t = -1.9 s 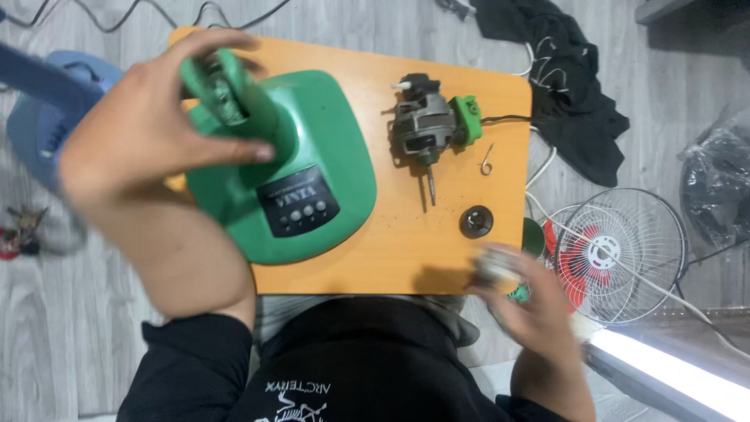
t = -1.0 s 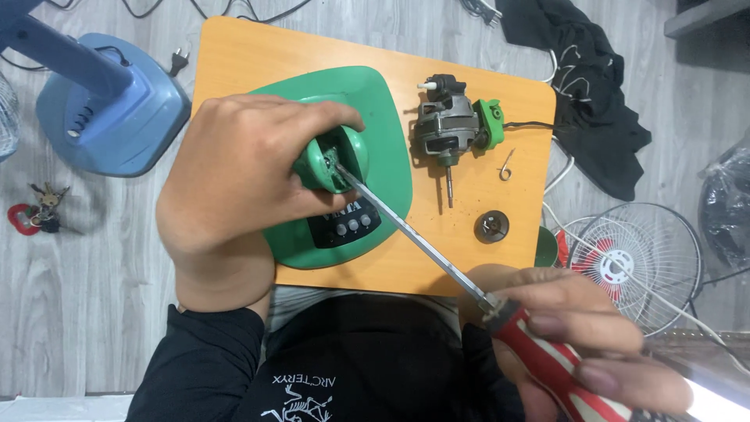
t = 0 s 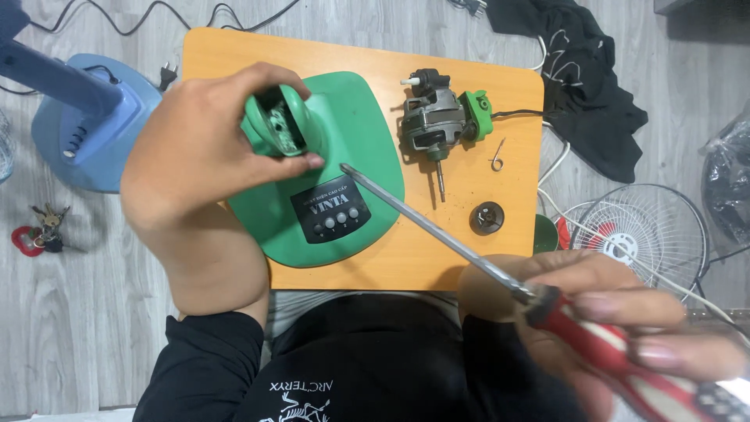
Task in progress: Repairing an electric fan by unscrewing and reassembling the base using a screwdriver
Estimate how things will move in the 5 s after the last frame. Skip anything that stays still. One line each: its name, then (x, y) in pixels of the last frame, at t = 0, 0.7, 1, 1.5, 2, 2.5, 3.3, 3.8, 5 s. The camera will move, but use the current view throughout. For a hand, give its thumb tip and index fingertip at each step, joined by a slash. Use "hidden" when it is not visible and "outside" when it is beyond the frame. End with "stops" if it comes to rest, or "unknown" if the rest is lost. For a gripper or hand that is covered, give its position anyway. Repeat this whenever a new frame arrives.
green fan base with neck and black underside: (314, 162) (307, 147) stops
screwdriver with American flag handle: (543, 305) (619, 286) (588, 259) (582, 246) (577, 245) (592, 250) (585, 232) (594, 238) (610, 282)
left hand: (305, 164)/(295, 94) (308, 134)/(263, 10) (468, 244)/(498, 210) (469, 249)/(490, 202) (480, 245)/(492, 200) (479, 246)/(495, 203) (478, 246)/(495, 202) (478, 246)/(495, 203) (286, 194)/(257, 20)
right hand: (578, 387)/(662, 342) (663, 331)/outside (619, 275)/(721, 316) (607, 262)/(699, 296) (596, 260)/(691, 288) (626, 260)/(723, 286) (628, 235)/(713, 261) (638, 238)/(728, 268) outside/(743, 274)

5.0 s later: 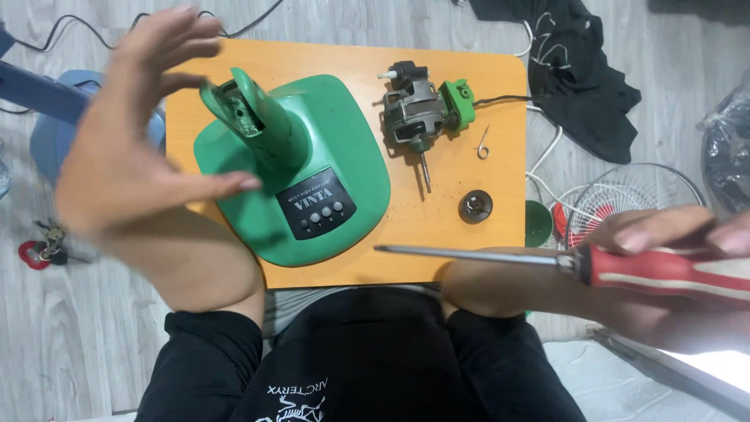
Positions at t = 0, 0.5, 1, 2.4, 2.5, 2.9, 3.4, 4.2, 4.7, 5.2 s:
green fan base with neck and black underside: (291, 162) (297, 156) (227, 128) (243, 90) (249, 88) (260, 92) (266, 88) (252, 71) (293, 96) (279, 122)
screwdriver with American flag handle: (584, 265) (546, 236) (581, 231) (631, 257) (618, 257) (597, 254) (597, 273) (560, 273) (522, 172) (463, 217)
left hand: (251, 194)/(193, 20) (276, 174)/(275, 121) (189, 133)/(120, 81) (23, 25)/(38, 8) (28, 26)/(34, 7) (32, 25)/(44, 6) (33, 24)/(71, 10) (20, 14)/(62, 11) (112, 79)/(128, 81) (139, 112)/(167, 97)
right hand: (735, 326)/(717, 249) (724, 278)/(684, 196) (689, 204)/(714, 208) (696, 292)/(734, 245) (714, 312)/(728, 234) (723, 309)/(718, 238) (631, 309)/(697, 270) (684, 338)/(696, 302) (650, 238)/outside (572, 244)/(664, 193)

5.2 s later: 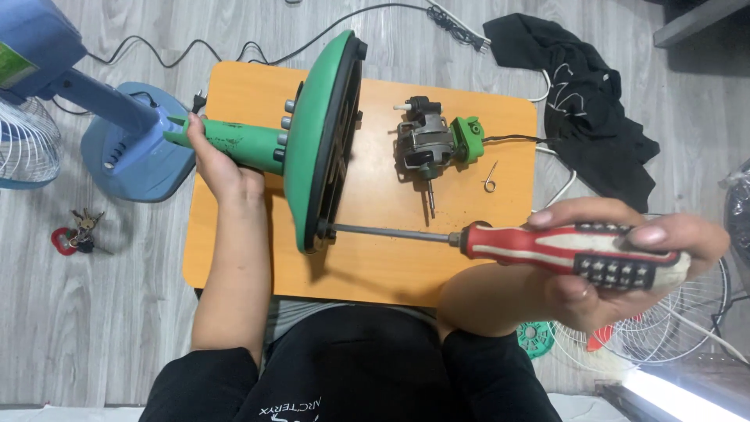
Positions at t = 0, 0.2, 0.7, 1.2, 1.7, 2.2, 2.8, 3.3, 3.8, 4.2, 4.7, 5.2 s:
green fan base with neck and black underside: (307, 143) (297, 142) (289, 142) (301, 133) (335, 130) (335, 126) (336, 126) (336, 128) (335, 128) (337, 128) (342, 126) (327, 119)
screwdriver with American flag handle: (471, 240) (469, 229) (476, 229) (477, 232) (486, 207) (505, 243) (474, 229) (479, 235) (462, 238) (450, 242) (439, 278) (451, 259)
left hand: (189, 122)/(214, 111) (211, 135)/(222, 129) (229, 197)/(249, 180) (304, 202)/(294, 165) (321, 198)/(326, 178) (313, 202)/(319, 185) (313, 200)/(307, 188) (314, 201)/(311, 187) (310, 205)/(334, 107) (302, 193)/(327, 114) (315, 194)/(331, 98) (321, 154)/(329, 59)
right hand: (570, 274)/(654, 233) (549, 271)/(642, 237) (594, 287)/(659, 241) (597, 287)/(662, 240) (608, 249)/(671, 203) (654, 229)/(643, 285) (612, 278)/(586, 236) (600, 281)/(642, 252) (575, 380)/(619, 256) (537, 316)/(567, 273) (493, 379)/(512, 307) (503, 360)/(540, 319)

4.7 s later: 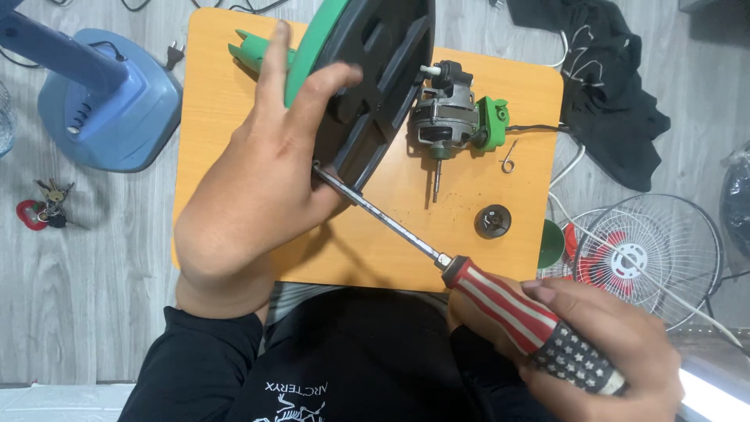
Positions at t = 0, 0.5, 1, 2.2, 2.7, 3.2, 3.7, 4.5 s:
screwdriver with American flag handle: (457, 272) (470, 251) (476, 267) (519, 224) (519, 204) (507, 234) (517, 217) (513, 228)
left hand: (322, 177)/(348, 67) (334, 136)/(350, 16) (334, 110)/(347, 13) (343, 98)/(338, 12) (343, 99)/(335, 14) (341, 96)/(335, 13) (338, 95)/(332, 8) (341, 92)/(336, 5)
right hand: (510, 378)/(538, 309) (521, 359)/(570, 325) (542, 383)/(593, 314) (617, 298)/(639, 277) (724, 286)/(700, 193) (579, 315)/(600, 316) (646, 273)/(671, 240) (607, 301)/(651, 261)

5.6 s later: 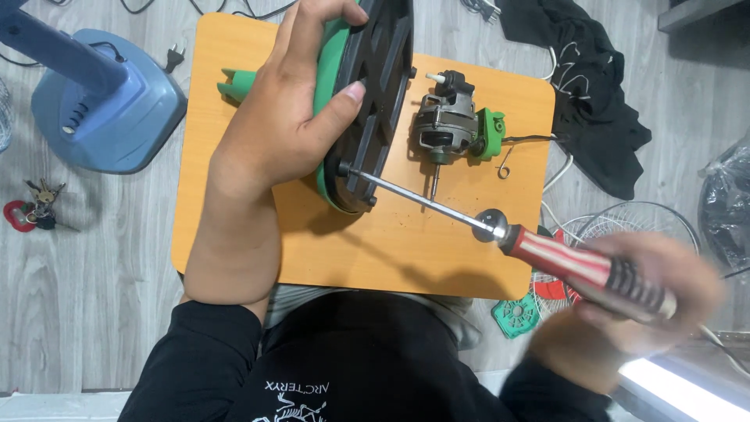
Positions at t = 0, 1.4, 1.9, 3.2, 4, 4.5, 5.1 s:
green fan base with neck and black underside: (363, 105) (370, 113) (371, 116) (372, 115) (376, 115) (380, 114) (390, 117)
screwdriver with American flag handle: (512, 239) (535, 229) (546, 227) (526, 251) (520, 295) (536, 265) (549, 278)
left hand: (358, 96)/(357, 15) (362, 92)/(358, 12) (367, 93)/(356, 14) (368, 91)/(360, 13) (368, 96)/(375, 16) (374, 97)/(377, 14) (389, 104)/(383, 20)
right hand: (595, 305)/(619, 274) (607, 255)/(607, 253) (649, 275)/(679, 248) (615, 305)/(678, 285) outside/(629, 368) (594, 318)/(625, 329) (696, 366)/(683, 376)

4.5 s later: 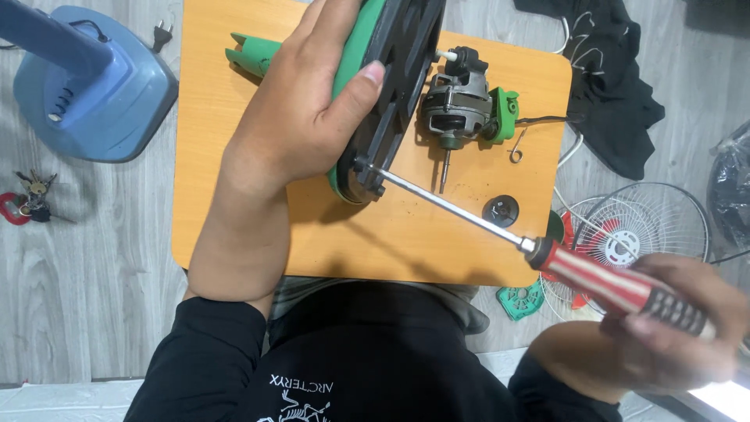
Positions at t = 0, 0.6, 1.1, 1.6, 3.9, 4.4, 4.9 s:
screwdriver with American flag handle: (543, 253) (556, 268) (568, 237) (562, 238) (578, 253) (599, 240) (572, 247)
left hand: (373, 74)/outside (390, 81)/outside (393, 79)/outside (393, 82)/outside (406, 85)/outside (404, 85)/outside (400, 85)/outside
right hand: (601, 307)/(635, 321) (710, 362)/(694, 370) (636, 237)/(713, 281) (625, 270)/(665, 296) (688, 285)/(732, 298) (697, 265)/(708, 252) (636, 293)/(681, 302)

